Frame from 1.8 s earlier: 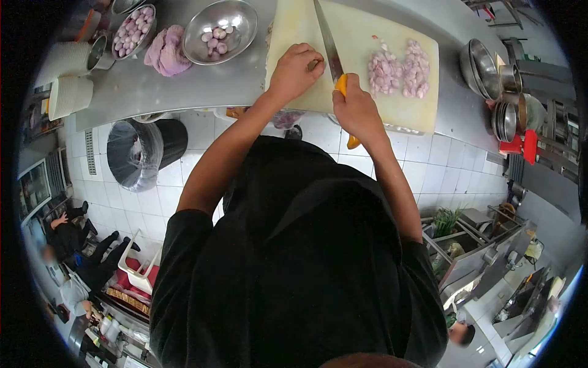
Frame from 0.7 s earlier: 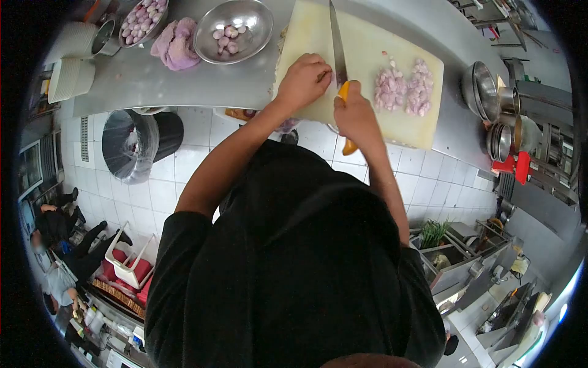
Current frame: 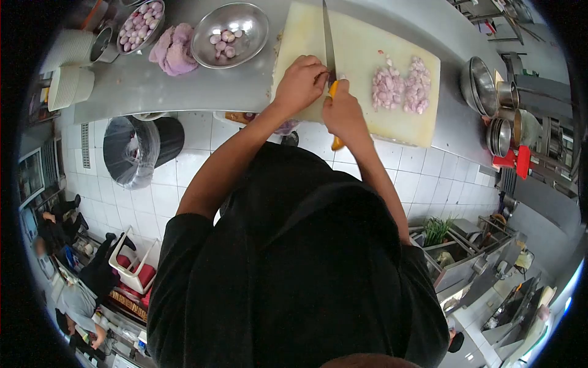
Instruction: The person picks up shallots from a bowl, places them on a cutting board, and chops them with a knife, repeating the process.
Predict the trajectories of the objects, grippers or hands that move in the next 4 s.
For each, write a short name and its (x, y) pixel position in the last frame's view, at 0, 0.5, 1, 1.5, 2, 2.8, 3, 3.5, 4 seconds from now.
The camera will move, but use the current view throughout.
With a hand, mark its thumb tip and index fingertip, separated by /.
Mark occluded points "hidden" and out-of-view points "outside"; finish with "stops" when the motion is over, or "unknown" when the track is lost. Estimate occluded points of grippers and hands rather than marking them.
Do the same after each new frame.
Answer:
yellow-handled knife: (332, 70) (336, 69) (356, 85) (342, 89) (339, 85) (343, 79) (344, 84) (337, 76) (340, 75)
left hand: (324, 76)/(326, 73) (328, 79)/(328, 73) (328, 74)/(326, 71) (331, 76)/(329, 76) (329, 76)/(329, 76) (330, 77)/(328, 76) (330, 76)/(329, 76) (329, 76)/(328, 76) (299, 54)/(300, 46)
right hand: (330, 102)/(340, 93) (333, 96)/(342, 90) (352, 110)/(362, 102) (339, 117)/(347, 110) (335, 112)/(344, 105) (340, 103)/(346, 97) (342, 109)/(347, 104) (331, 99)/(340, 94) (336, 102)/(344, 95)

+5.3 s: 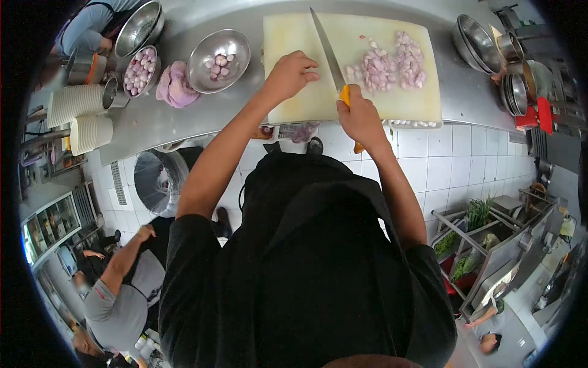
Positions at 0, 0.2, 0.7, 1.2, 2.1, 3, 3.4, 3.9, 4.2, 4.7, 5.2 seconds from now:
yellow-handled knife: (338, 78) (331, 79) (325, 76) (322, 68) (317, 70) (317, 68) (325, 57) (341, 78) (357, 76) (353, 77) (328, 80)
peeled shallot: hidden hidden hidden hidden hidden hidden hidden hidden hidden (314, 69) (318, 81)
left hand: (316, 77)/(316, 68) (311, 78)/(309, 73) (313, 78)/(313, 74) (313, 79)/(312, 75) (313, 79)/(312, 75) (313, 78)/(313, 73) (317, 79)/(316, 74) (223, 70)/(222, 67) (228, 67)/(226, 65) (313, 75)/(314, 65) (314, 83)/(316, 77)
right hand: (341, 102)/(349, 94) (333, 102)/(342, 95) (326, 99)/(336, 93) (327, 91)/(336, 83) (320, 98)/(329, 91) (318, 96)/(328, 87) (329, 79)/(335, 75) (346, 102)/(353, 96) (358, 101)/(365, 95) (352, 100)/(361, 93) (328, 101)/(338, 94)

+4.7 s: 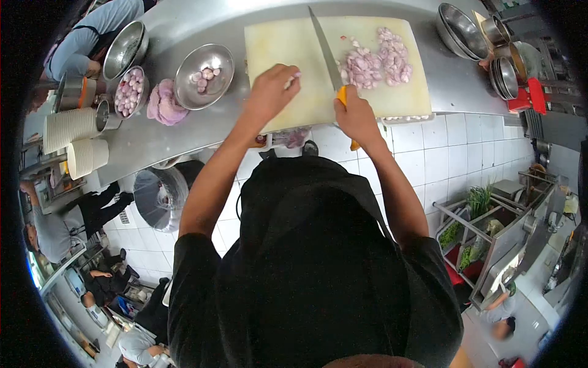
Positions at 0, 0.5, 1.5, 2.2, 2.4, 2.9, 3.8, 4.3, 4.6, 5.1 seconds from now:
yellow-handled knife: (337, 79) (312, 84) (324, 77) (321, 79) (314, 76) (311, 76) (312, 79) (311, 76) (312, 78) (310, 73)
peeled shallot: (297, 75) (301, 86) hidden hidden hidden hidden hidden hidden hidden hidden
left hand: (296, 81)/(297, 72) (298, 90)/(300, 83) (307, 86)/(307, 80) stops
right hand: (338, 102)/(347, 95) (314, 105)/(323, 98) (328, 100)/(335, 95) (326, 102)/(333, 97) (320, 99)/(327, 94) (318, 101)/(325, 93) (318, 106)/(327, 97) (316, 101)/(324, 93) (317, 103)/(324, 95) (318, 99)/(324, 90)

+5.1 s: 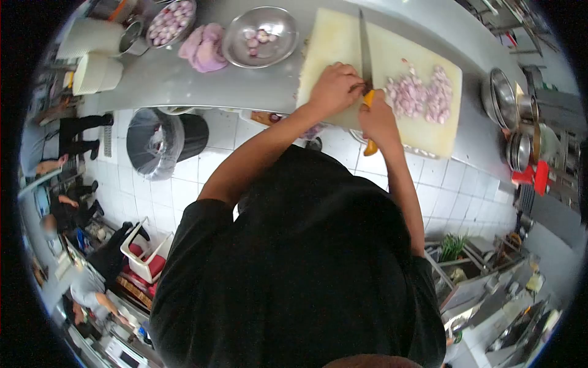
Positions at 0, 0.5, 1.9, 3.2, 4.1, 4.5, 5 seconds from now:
yellow-handled knife: (367, 81) (371, 82) (365, 82) (359, 74) (355, 70) (366, 66) (383, 97)
left hand: (360, 90)/(362, 82) (268, 43)/(274, 37) (348, 79)/(348, 76) (347, 78)/(348, 77) (346, 79)/(349, 76) (348, 80)/(351, 72) (259, 46)/(255, 40)
right hand: (365, 107)/(373, 102) (370, 107)/(375, 102) (362, 104)/(371, 102) (355, 100)/(364, 96) (349, 95)/(360, 90) (362, 88)/(369, 87) (377, 118)/(383, 117)

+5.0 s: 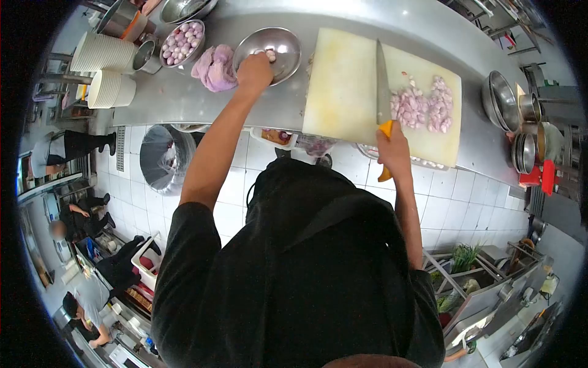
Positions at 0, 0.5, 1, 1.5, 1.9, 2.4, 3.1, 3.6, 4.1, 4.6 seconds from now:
yellow-handled knife: (384, 110) (382, 112) (376, 115) (368, 102) (369, 103) (365, 97) (364, 95) (363, 95) stops
left hand: (266, 67)/(262, 61) (303, 63)/(299, 59) (353, 95)/(353, 87) (352, 100)/(353, 91) (350, 99)/(351, 94) stops
right hand: (380, 131)/(386, 130) (377, 132)/(386, 127) (373, 136)/(382, 132) (366, 123)/(376, 119) (368, 123)/(377, 120) (366, 119)/(375, 114) (365, 119)/(373, 112) (361, 118)/(370, 111) stops

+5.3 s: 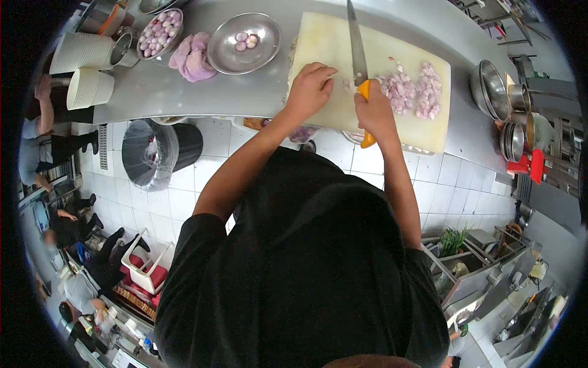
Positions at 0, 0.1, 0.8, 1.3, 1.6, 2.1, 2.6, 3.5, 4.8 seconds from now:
yellow-handled knife: (361, 73) (359, 73) (376, 97) (368, 97) (362, 99) (355, 98) (347, 85) (343, 79) (360, 93)
peeled shallot: hidden hidden (253, 42) (294, 42) (330, 82) (337, 81) (338, 83) (337, 83) hidden
left hand: (331, 82)/(336, 71) (324, 74)/(329, 65) (251, 49)/(256, 37) (291, 50)/(294, 32) (327, 88)/(336, 76) (336, 84)/(334, 78) (335, 83)/(335, 77) (333, 86)/(334, 79) (341, 91)/(342, 83)
right hand: (359, 96)/(366, 90) (358, 97)/(365, 92) (373, 119)/(380, 114) (364, 118)/(373, 113) (360, 122)/(369, 118) (354, 119)/(364, 113) (345, 109)/(353, 103) (340, 106)/(350, 98) (357, 113)/(366, 107)

